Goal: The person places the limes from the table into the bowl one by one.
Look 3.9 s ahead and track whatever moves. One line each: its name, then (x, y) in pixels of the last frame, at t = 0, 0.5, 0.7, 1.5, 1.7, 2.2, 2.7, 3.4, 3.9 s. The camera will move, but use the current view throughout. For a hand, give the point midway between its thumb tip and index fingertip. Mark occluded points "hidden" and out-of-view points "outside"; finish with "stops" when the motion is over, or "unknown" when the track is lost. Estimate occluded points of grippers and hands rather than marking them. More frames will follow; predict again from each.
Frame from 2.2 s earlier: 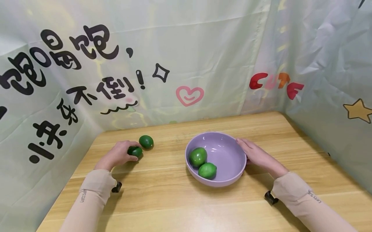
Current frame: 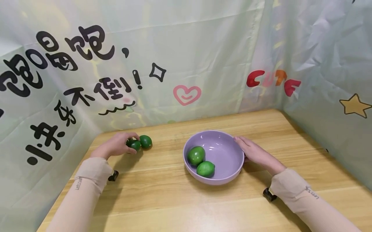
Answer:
dark green lime: (134, 145) (135, 141) (135, 139) (140, 130) (141, 127) (148, 121) (155, 117) (166, 114) (173, 115)
left hand: (141, 148) (142, 145) (142, 144) (146, 132) (148, 130) (155, 125) (161, 120) (172, 118) (180, 119)

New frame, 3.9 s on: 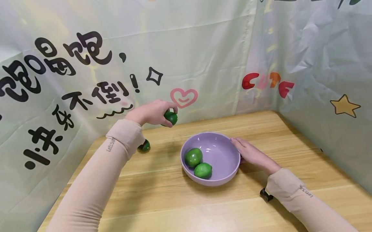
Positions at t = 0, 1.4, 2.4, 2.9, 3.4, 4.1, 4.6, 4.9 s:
dark green lime: (170, 117) (194, 127) (207, 139) (208, 143) (211, 146) (210, 151) stops
left hand: (177, 121) (200, 131) (212, 144) (215, 147) (217, 150) (214, 156) stops

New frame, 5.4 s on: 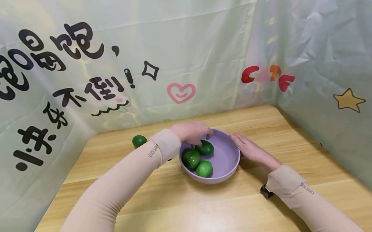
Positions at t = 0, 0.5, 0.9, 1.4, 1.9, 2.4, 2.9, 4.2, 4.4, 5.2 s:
left hand: (209, 143) (196, 136) (183, 133) (170, 134) (160, 136) (152, 139) (149, 142) (147, 143) (147, 144) (150, 140)

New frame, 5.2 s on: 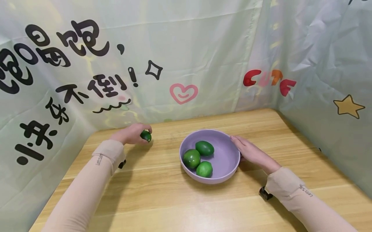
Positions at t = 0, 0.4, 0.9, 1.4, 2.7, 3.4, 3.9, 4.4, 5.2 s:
dark green lime: (145, 135) (151, 132) (161, 129) (171, 127) (200, 135) (209, 144) (215, 149) (216, 155) (217, 156)
left hand: (151, 139) (158, 136) (168, 133) (178, 131) (207, 141) (215, 149) (221, 155) (222, 159) (223, 159)

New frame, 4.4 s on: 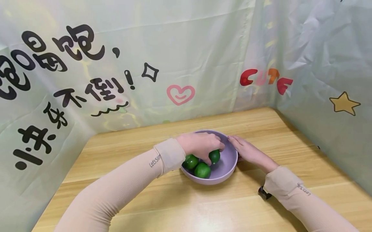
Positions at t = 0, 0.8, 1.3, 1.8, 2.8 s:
left hand: (220, 159) (220, 159) (218, 159) (218, 157) (184, 142)

